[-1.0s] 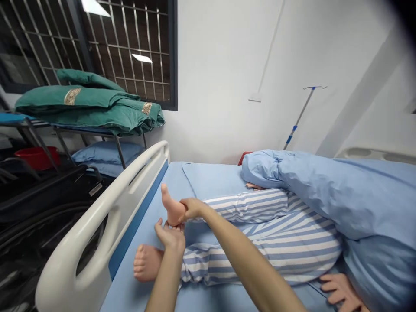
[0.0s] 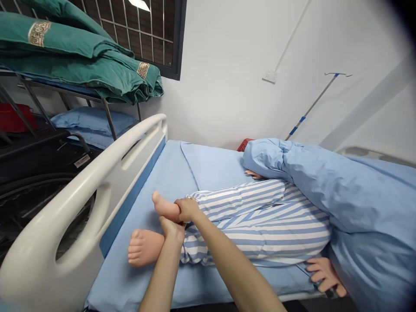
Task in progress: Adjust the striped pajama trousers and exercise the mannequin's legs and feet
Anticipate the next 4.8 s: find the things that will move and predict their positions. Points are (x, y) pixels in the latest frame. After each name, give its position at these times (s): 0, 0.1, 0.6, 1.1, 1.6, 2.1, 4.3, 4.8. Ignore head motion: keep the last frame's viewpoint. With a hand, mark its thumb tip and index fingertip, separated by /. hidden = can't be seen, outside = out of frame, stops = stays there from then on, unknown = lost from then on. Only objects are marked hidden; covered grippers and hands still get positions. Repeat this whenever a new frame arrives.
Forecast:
mannequin leg in striped pajamas: (226, 203) (226, 202) (236, 197) (328, 187) (309, 163) (254, 187) (304, 157) (266, 165)
left hand: (165, 210)/(172, 203) (166, 210)/(174, 203) (168, 209)/(177, 199) (245, 175)/(225, 147) (348, 117)/(326, 61) (181, 184)/(182, 175) (306, 100)/(293, 101) unknown
right hand: (177, 221)/(176, 207) (176, 220)/(176, 206) (176, 217)/(178, 201) (236, 178)/(221, 161) (320, 109)/(291, 100) (189, 196)/(187, 181) (279, 120)/(266, 109) (240, 142)/(231, 132)

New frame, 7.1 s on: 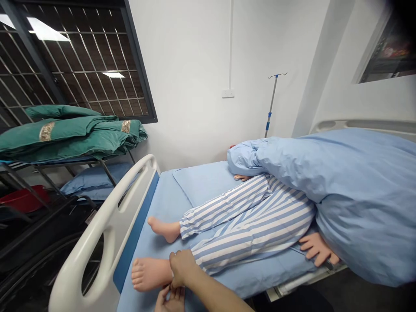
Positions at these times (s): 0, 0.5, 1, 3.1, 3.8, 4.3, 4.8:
mannequin leg in striped pajamas: (233, 245) (241, 237) (257, 181) (229, 236) (233, 242) (253, 219) (261, 171)
left hand: (170, 289)/(168, 288) (157, 270)/(161, 251) (237, 175)/(216, 136) unknown
right hand: (172, 294)/(173, 263) (166, 281)/(169, 247) (218, 151)/(212, 146) (168, 276)/(168, 263) (172, 277)/(172, 256) (168, 236)/(172, 216) (218, 133)/(212, 129)

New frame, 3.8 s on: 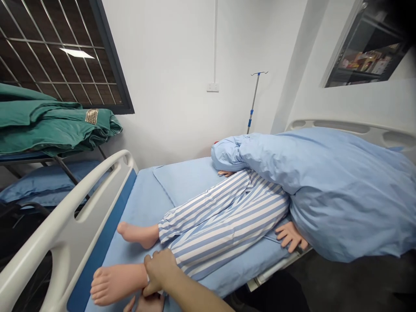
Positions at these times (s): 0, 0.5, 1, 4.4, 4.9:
mannequin leg in striped pajamas: (214, 243) (221, 217) (243, 168) (220, 232) (238, 192)
right hand: (146, 290)/(147, 265) (134, 250)/(141, 224) (194, 121)/(188, 117) (131, 261)/(137, 256) (149, 191)/(158, 180)

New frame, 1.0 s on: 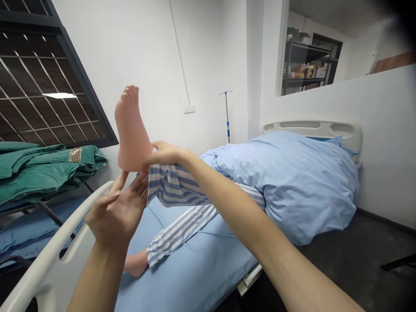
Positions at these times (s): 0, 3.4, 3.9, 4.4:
mannequin leg in striped pajamas: (182, 186) (198, 240) (201, 202) (198, 168)
right hand: (140, 164)/(141, 158) (115, 283)/(121, 278) (119, 217)/(130, 206) (158, 135)/(161, 136)

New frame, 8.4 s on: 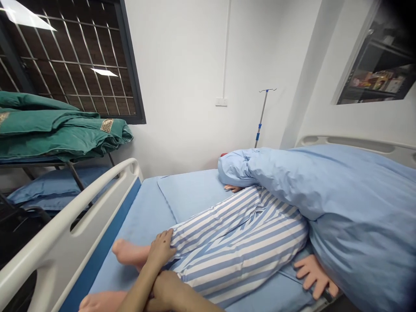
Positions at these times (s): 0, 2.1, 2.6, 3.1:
mannequin leg in striped pajamas: (207, 223) (209, 212) (219, 190) (223, 183)
left hand: (169, 249)/(173, 231) (173, 238)/(170, 231) (190, 224)/(184, 219) (199, 223)/(193, 216)

